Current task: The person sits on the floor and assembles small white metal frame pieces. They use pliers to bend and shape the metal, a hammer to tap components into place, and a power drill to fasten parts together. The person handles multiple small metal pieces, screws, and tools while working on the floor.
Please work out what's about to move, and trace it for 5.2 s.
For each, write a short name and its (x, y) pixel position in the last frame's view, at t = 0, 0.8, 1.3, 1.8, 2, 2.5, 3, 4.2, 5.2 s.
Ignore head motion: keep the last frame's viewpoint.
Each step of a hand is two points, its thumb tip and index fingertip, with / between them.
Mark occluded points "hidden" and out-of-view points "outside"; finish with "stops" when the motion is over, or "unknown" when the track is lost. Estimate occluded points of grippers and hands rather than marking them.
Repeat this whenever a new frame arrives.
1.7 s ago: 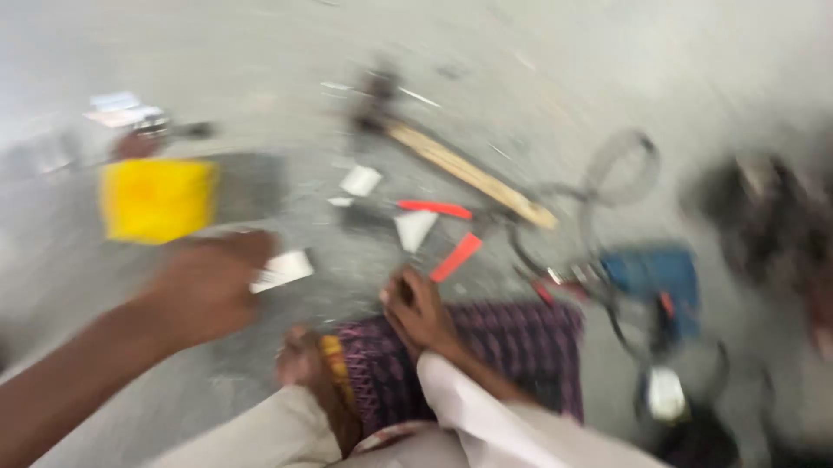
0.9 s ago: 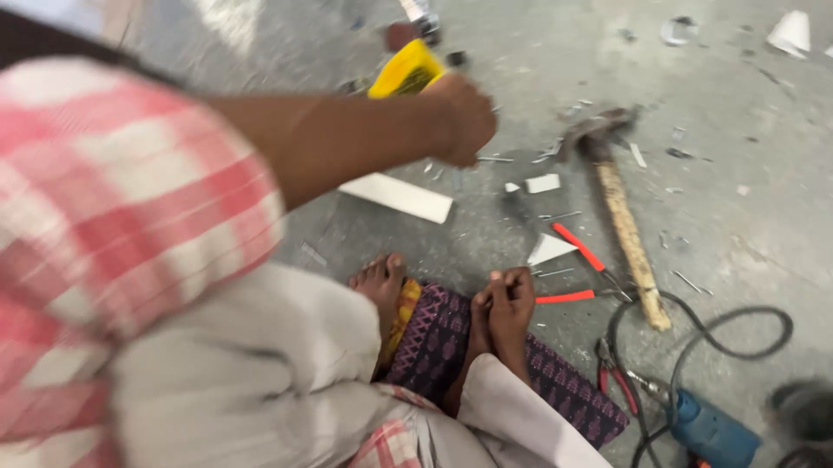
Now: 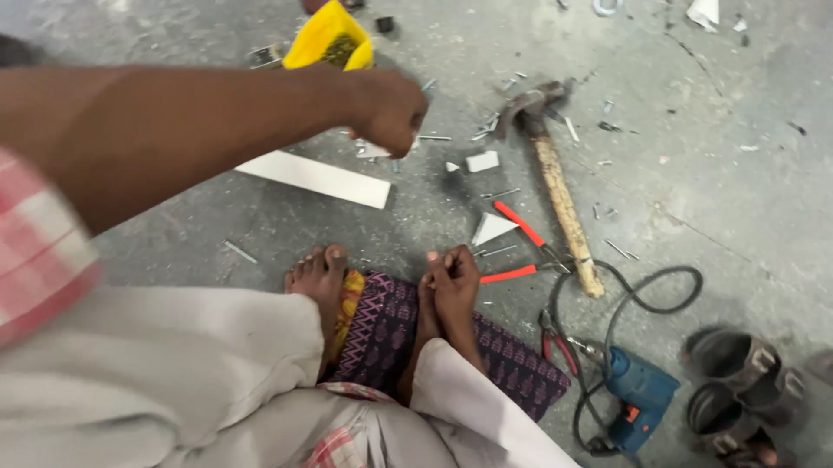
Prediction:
small white metal corner piece: (371, 149) hidden hidden hidden hidden outside outside outside (454, 163)
wooden stick: hidden hidden hidden hidden hidden hidden hidden outside (506, 176)
left hand: (398, 158)/(404, 139) (374, 162)/(393, 162) unknown
right hand: (433, 253)/(446, 265) (470, 292)/(473, 293) (440, 335)/(448, 336) (434, 342)/(438, 336) (442, 337)/(446, 333) (458, 303)/(465, 303) (619, 135)/(624, 147) outside (507, 197)/(513, 176)

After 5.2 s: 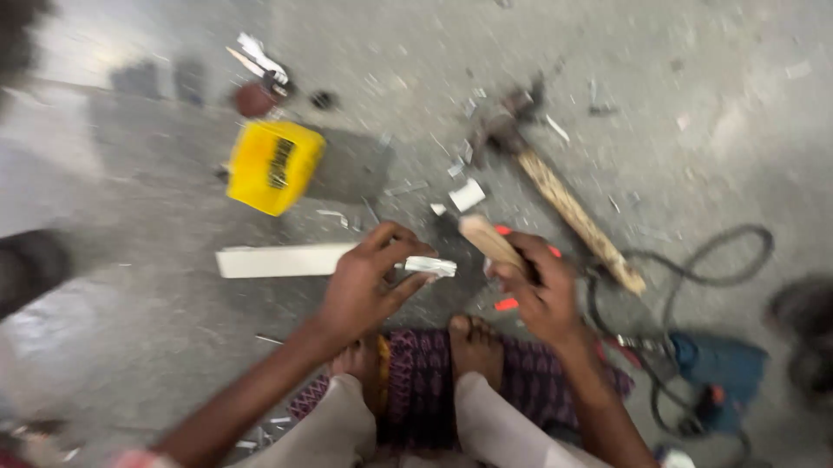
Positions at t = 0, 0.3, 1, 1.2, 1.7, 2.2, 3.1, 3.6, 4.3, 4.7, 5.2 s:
small white metal corner piece: (428, 266) (432, 286) (431, 285) hidden hidden hidden (428, 268) (424, 270) (437, 283) (440, 284) (445, 293)
wooden stick: (492, 244) (497, 290) (445, 273) (442, 277) (439, 277) (438, 275) (453, 279) (455, 283) (485, 300) (490, 307) (494, 313)
left hand: (431, 278)/(434, 249) (423, 299)/(425, 274) (434, 287)/(428, 276) (433, 284)/(426, 271) (429, 280)/(430, 265) (426, 281)/(434, 267) (427, 277)/(430, 247) (424, 274)/(433, 254) (433, 281)/(440, 263) (433, 283)/(438, 270) (431, 290)/(438, 278)
right hand: (499, 265)/(500, 239) (473, 302)/(484, 284) (445, 288)/(452, 274) (450, 289)/(450, 272) (453, 288)/(452, 272) (452, 285)/(451, 272) (464, 301)/(468, 271) (472, 304)/(465, 275) (506, 307)/(485, 286) (502, 327)/(493, 300) (501, 329)/(495, 301)

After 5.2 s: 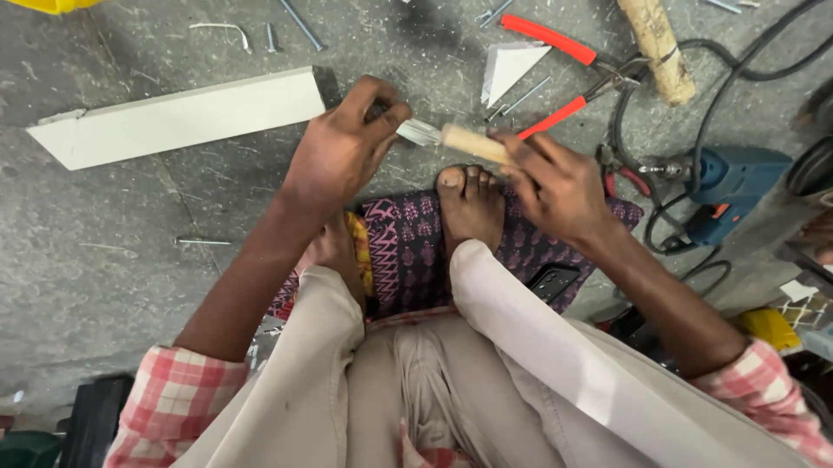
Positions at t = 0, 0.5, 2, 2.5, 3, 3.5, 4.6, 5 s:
small white metal corner piece: (418, 131) (414, 127) (416, 130) (412, 127) (404, 155) hidden (309, 141) (401, 39)
wooden stick: (491, 149) (487, 143) (503, 147) (492, 147) (494, 161) (451, 180) (417, 180) (403, 180)
left hand: (398, 130)/(405, 110) (398, 130)/(403, 110) (407, 122)/(405, 117) (407, 122)/(406, 114) (397, 176)/(414, 136) (393, 124)/(375, 95) (454, 143)/(446, 138) (425, 140)/(431, 125)
right hand: (501, 169)/(493, 131) (509, 158)/(484, 126) (513, 160)/(485, 119) (499, 167)/(483, 124) (495, 180)/(473, 134) (438, 195)/(411, 161) (428, 191)/(422, 161) (422, 220)/(431, 195)

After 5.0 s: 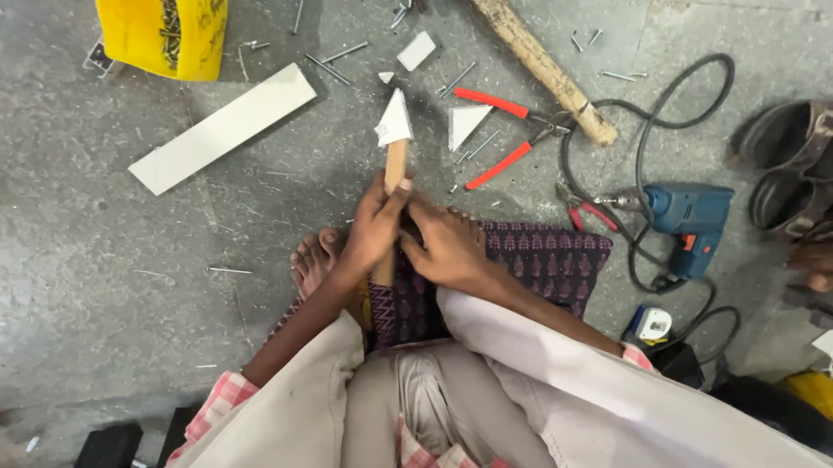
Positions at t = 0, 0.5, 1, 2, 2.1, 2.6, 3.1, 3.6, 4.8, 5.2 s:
small white metal corner piece: (393, 120) (395, 120) (407, 115) (424, 107) (427, 107) (423, 113) (428, 105) (421, 108) (408, 117) (404, 154)
wooden stick: (391, 208) (360, 178) (344, 175) (350, 161) (350, 161) (355, 158) (351, 160) (350, 163) (299, 197) (285, 194)
claw hammer with wooden handle: (532, 56) (536, 68) (542, 114) (474, 176) (468, 178) (472, 173) (461, 183) (465, 179) (508, 114) (508, 114)
left hand: (405, 179)/(412, 174) (377, 176)/(369, 164) (379, 156)/(373, 128) (388, 154)/(386, 128) (391, 151)/(387, 126) (399, 154)/(390, 132) (388, 153)/(389, 123) (386, 155)/(385, 125) (346, 192)/(333, 164) (373, 197)/(356, 164)
right hand: (403, 236)/(411, 221) (522, 85)/(543, 42) (538, 146)/(549, 132) (481, 209)/(496, 193) (477, 206)/(493, 192) (478, 200)/(495, 190) (473, 211)/(489, 196) (480, 209)/(499, 196) (456, 138)/(467, 107) (408, 170)/(409, 144)

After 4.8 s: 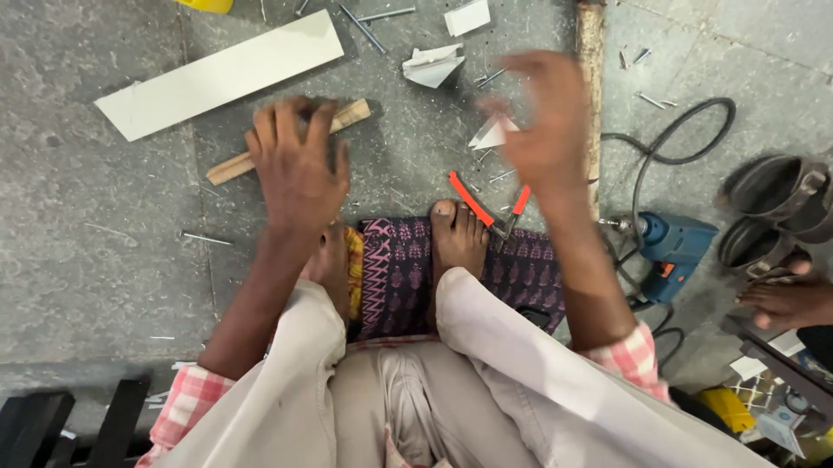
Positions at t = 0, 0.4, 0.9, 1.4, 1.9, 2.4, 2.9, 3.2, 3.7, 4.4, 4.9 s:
long white metal profile: (221, 75) (221, 75) (221, 75) (205, 71) (324, 146) (237, 160) (193, 125) (257, 143) (260, 145) (297, 155) (298, 151)
small white metal corner piece: (433, 66) (428, 111) (433, 165) (468, 158) (469, 147) (486, 181) (530, 176) (502, 187) (489, 231) (487, 247) (494, 246)
left hand: (341, 143)/(332, 107) (385, 156)/(372, 113) (413, 179)/(410, 139) (315, 77)/(294, 15) (371, 176)/(399, 126) (373, 191)/(414, 150) (379, 204)/(414, 110) (416, 191)/(413, 155) (402, 209)/(433, 163) (400, 221)/(436, 187) (401, 219)/(442, 181)
right hand: (483, 103)/(506, 69) (428, 131)/(435, 100) (428, 185)/(435, 152) (490, 153)/(479, 141) (472, 162)/(483, 119) (470, 182)/(490, 158) (504, 160)/(550, 135) (466, 192)/(532, 151) (469, 245)/(505, 199) (471, 267)/(492, 216) (475, 266)/(494, 220)

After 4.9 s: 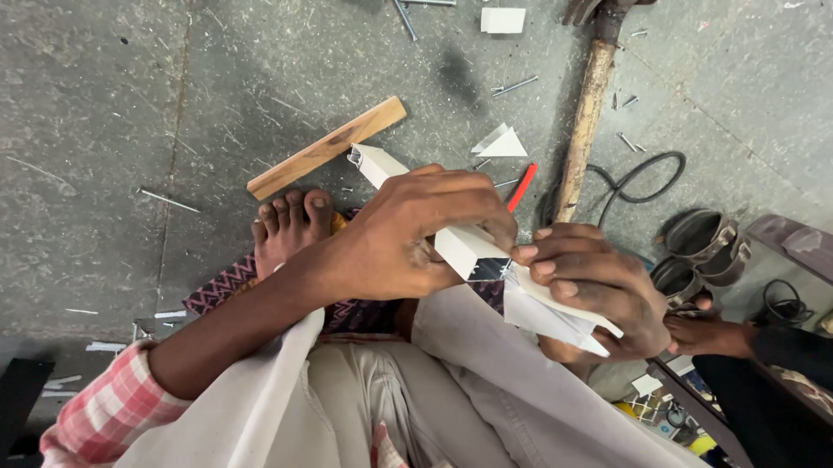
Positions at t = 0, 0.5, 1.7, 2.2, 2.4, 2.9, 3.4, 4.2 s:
long white metal profile: (442, 231) (443, 231) (448, 231) (454, 231) (280, 165) outside hidden (394, 449)
small white metal corner piece: (557, 309) (562, 303) (565, 305) (681, 257) (723, 277) outside hidden (548, 294)
left hand: (445, 261)/(502, 234) (444, 259)/(499, 235) (448, 260)/(499, 238) (448, 254)/(458, 212) (317, 189)/(319, 159) (291, 243)/(293, 234) unknown
right hand: (533, 326)/(562, 285) (526, 302)/(565, 270) (525, 325)/(563, 283) (585, 278)/(611, 192) (593, 288)/(613, 212) outside unknown

